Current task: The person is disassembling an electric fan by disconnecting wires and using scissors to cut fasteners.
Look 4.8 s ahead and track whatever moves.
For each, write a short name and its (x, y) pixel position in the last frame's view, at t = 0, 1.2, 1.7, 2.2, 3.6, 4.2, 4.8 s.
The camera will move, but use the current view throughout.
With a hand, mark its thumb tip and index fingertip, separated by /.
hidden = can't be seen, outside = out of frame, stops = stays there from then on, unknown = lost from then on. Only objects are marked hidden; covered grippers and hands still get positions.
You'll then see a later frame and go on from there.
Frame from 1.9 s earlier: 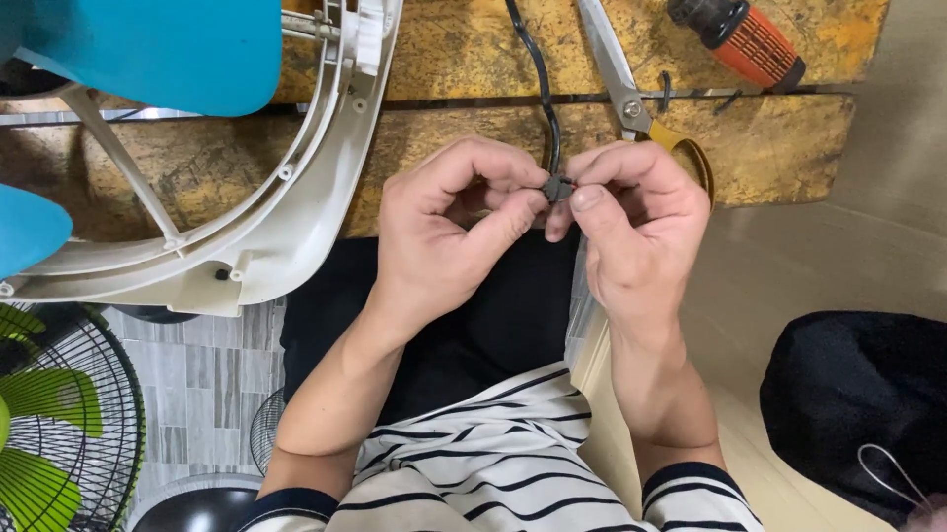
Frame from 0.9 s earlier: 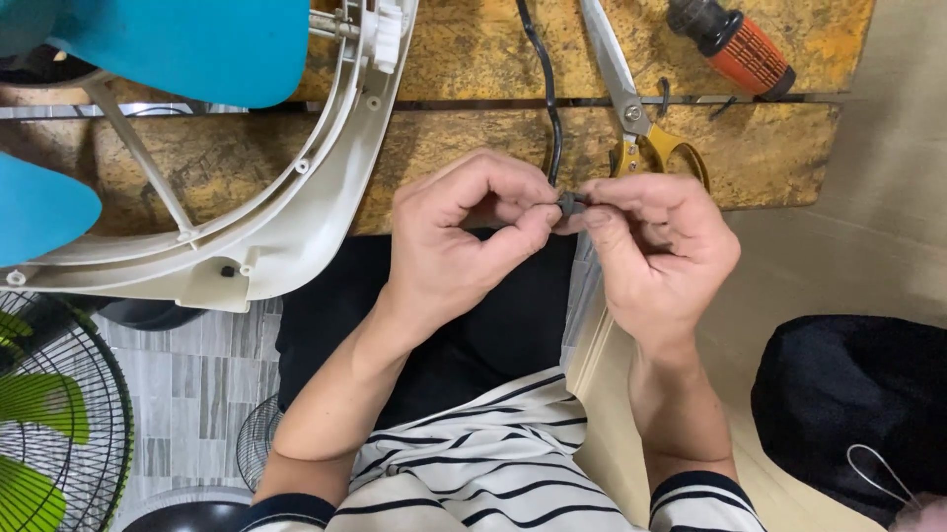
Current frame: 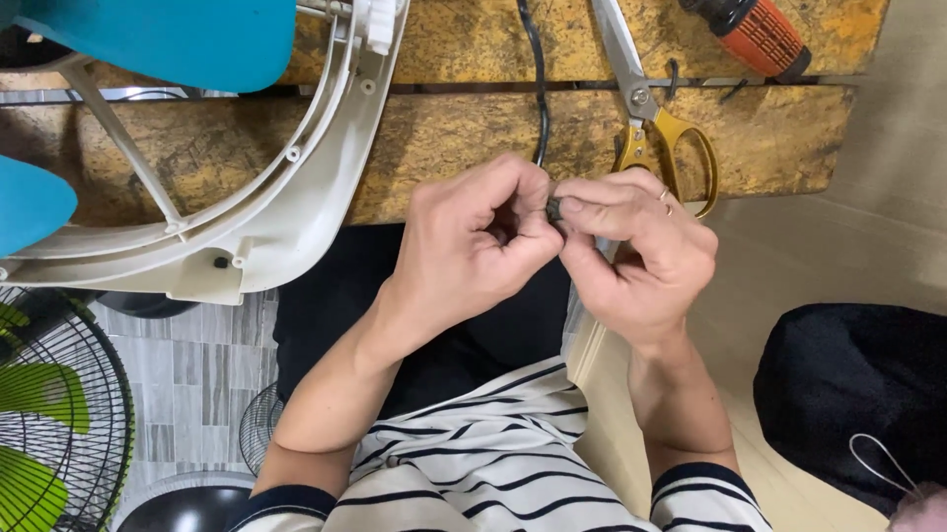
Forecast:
black power cord: (543, 109) (578, 117) (569, 118) (562, 122) (549, 117) (529, 120) (511, 98)
small dark grey cord grommet: (555, 210) (579, 207) (579, 199) (589, 229) (589, 228) (584, 220) (581, 221)
left hand: (540, 223)/(531, 217) (576, 224)/(556, 217) (574, 218)/(556, 225) (570, 238)/(565, 238) (577, 241)/(574, 231) (570, 222)/(558, 233) (568, 236)/(574, 232)
right hand: (560, 226)/(568, 216) (595, 213)/(599, 210) (595, 222)/(594, 207) (596, 236)/(600, 223) (586, 248)/(609, 231) (589, 236)/(618, 221) (579, 242)/(609, 233)

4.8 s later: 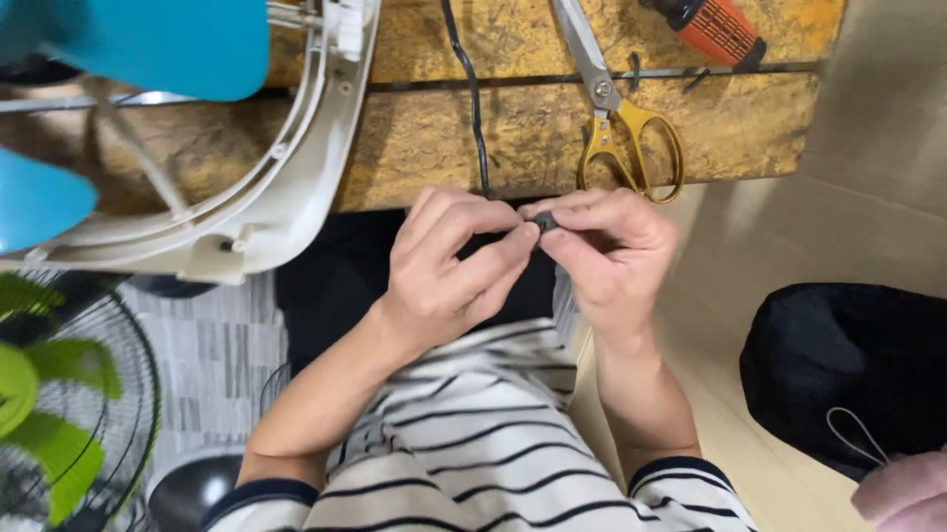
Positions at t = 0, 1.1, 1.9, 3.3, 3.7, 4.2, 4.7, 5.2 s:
black power cord: (476, 118) (452, 84) (454, 77) (443, 61) (412, 65) (493, 52) (505, 33) (462, 38)
small dark grey cord grommet: (543, 222) (432, 220) (394, 206) (411, 265) (437, 282) (424, 222) (427, 209) (429, 195)
left hand: (529, 236)/(532, 233) (430, 218)/(445, 196) (430, 239)/(405, 174) (394, 221)/(407, 208) (420, 222)/(415, 207) (390, 222)/(385, 193) (403, 174)/(388, 173) (439, 229)/(411, 183)
right hand: (547, 239)/(570, 231) (460, 203)/(474, 222) (441, 213)/(455, 211) (431, 223)/(446, 242) (438, 209)/(464, 254) (448, 219)/(446, 215) (435, 181)/(439, 190) (450, 176)/(464, 180)

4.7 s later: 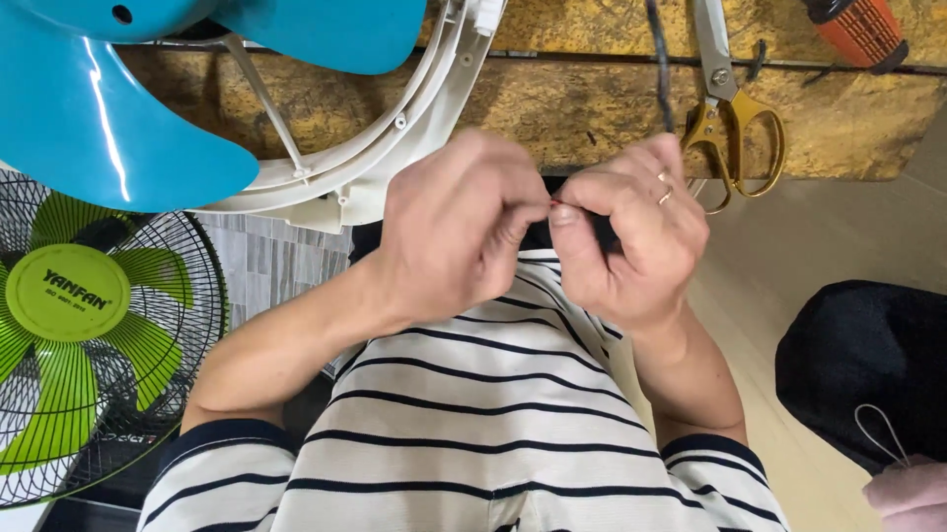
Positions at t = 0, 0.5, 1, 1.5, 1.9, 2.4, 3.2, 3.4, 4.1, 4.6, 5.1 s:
black power cord: (664, 92) (619, 82) (611, 84) (618, 96) (592, 98) (628, 93) (589, 106) (598, 111) (611, 124) (604, 129) (574, 124)
small dark grey cord grommet: (549, 220) (556, 211) (559, 214) (571, 203) (559, 220) (562, 191) (556, 221) (569, 236) (583, 243) (601, 242) (612, 261)
left hand: (544, 196)/(538, 197) (555, 237)/(542, 198) (546, 221)/(559, 202) (564, 217)/(535, 235) (542, 236)/(519, 250) (552, 195)/(560, 184) (548, 225)/(542, 204) (564, 260)/(555, 229) (558, 255)/(574, 237) (578, 249)/(598, 229) (592, 276)/(611, 253)
right hand: (561, 197)/(563, 205) (584, 203)/(589, 203) (560, 237)/(578, 220) (599, 185)/(613, 191) (636, 173)/(634, 179) (603, 202)/(630, 196) (582, 214)/(593, 231) (593, 231)/(597, 236) (622, 234)/(617, 243) (619, 248)/(643, 255) (623, 275)/(644, 266)

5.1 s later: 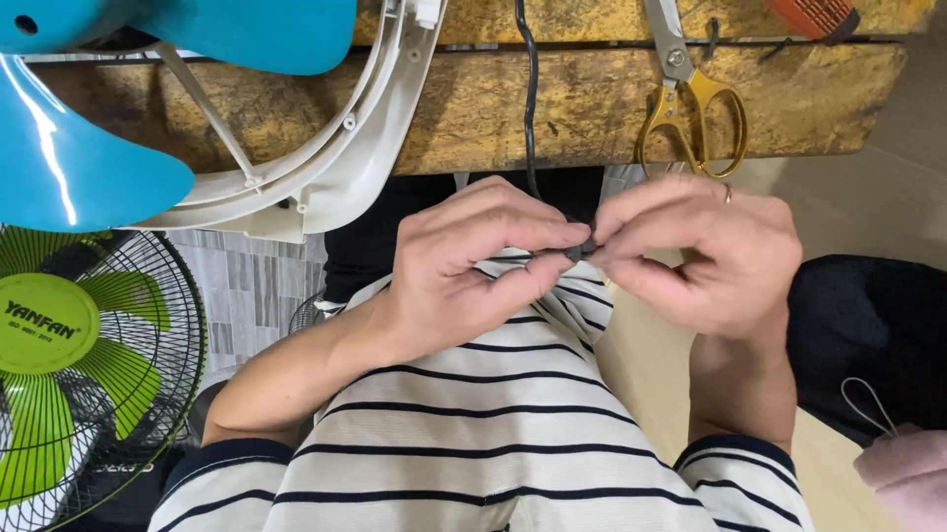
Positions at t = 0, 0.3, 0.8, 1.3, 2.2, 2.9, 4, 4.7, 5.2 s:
black power cord: (530, 112) (526, 112) (534, 107) (571, 100) (562, 85) (527, 80) (596, 65) (612, 64) (611, 67)
small dark grey cord grommet: (580, 248) (584, 246) (569, 225) (564, 207) (550, 178) (536, 167) (501, 185) (507, 179) (511, 181)
left hand: (561, 266)/(576, 240) (577, 260)/(585, 226) (557, 244)/(568, 207) (547, 222)/(563, 185) (541, 186)/(534, 171) (500, 175)/(505, 165) (471, 175)/(467, 171) (477, 190)/(475, 204) (484, 179)/(491, 199)
right hand: (595, 262)/(614, 251) (603, 254)/(645, 232) (586, 223)/(672, 237) (585, 209)/(660, 220) (546, 191)/(565, 159) (533, 185)/(557, 172) (475, 189)/(497, 162) (531, 166)/(533, 169) (531, 177)/(536, 192)

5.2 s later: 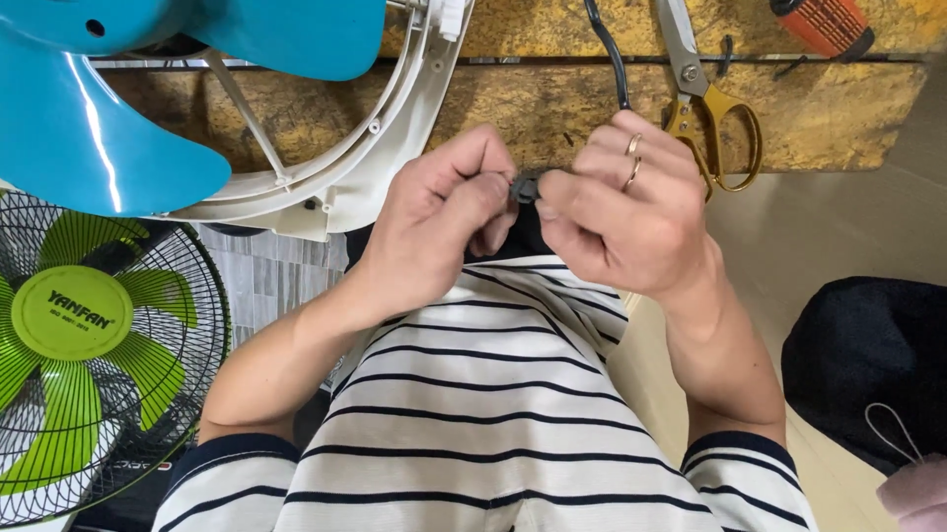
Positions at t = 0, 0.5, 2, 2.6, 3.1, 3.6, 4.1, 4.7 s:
black power cord: (621, 83) (647, 88) (607, 98) (614, 83) (628, 77) (603, 87) (621, 66) (624, 72)
small dark grey cord grommet: (524, 189) (531, 191) hidden (516, 217) (517, 203) hidden hidden hidden
left hand: (498, 186)/(504, 205) (508, 189)/(515, 211) (527, 254)/(502, 278) (478, 210)/(457, 234) (493, 210)/(494, 227) (526, 262)/(496, 289) (539, 272)/(513, 288) (547, 272)/(520, 290)
right hand: (543, 186)/(547, 200) (553, 172)/(559, 185) (537, 252)/(559, 241) (542, 208)/(547, 211) (547, 190)/(551, 196) (527, 258)/(548, 254) (543, 247)/(596, 258) (560, 257)/(586, 255)

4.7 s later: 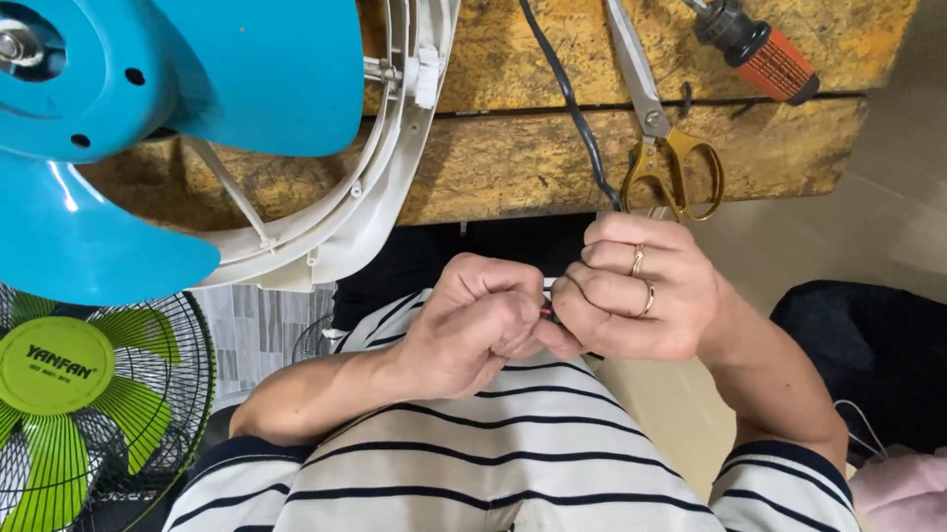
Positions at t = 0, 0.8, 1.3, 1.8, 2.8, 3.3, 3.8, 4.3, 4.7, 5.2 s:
black power cord: (586, 136) (593, 126) (540, 104) (568, 108) (563, 111) (588, 110) (575, 107) (598, 100) (566, 103) (505, 116)
small dark grey cord grommet: hidden (556, 300) (628, 250) (655, 274) (648, 273) (638, 255) (599, 265) (591, 248) (575, 264) (643, 237)
left hand: (527, 317)/(502, 338) (559, 322)/(500, 340) (634, 272)/(652, 226) (677, 315)/(658, 273) (667, 322)/(636, 275) (670, 275)/(617, 270) (633, 349)/(614, 273) (622, 263)/(619, 245) (604, 309)/(600, 259) (638, 256)/(649, 222)
right hand: (537, 305)/(562, 302) (543, 314)/(540, 281) (645, 255)/(642, 241) (691, 265)/(690, 262) (677, 267)/(670, 269) (694, 259)/(690, 254) (651, 271)/(643, 264) (663, 243)/(655, 237) (640, 278)/(628, 273) (713, 224)/(702, 221)

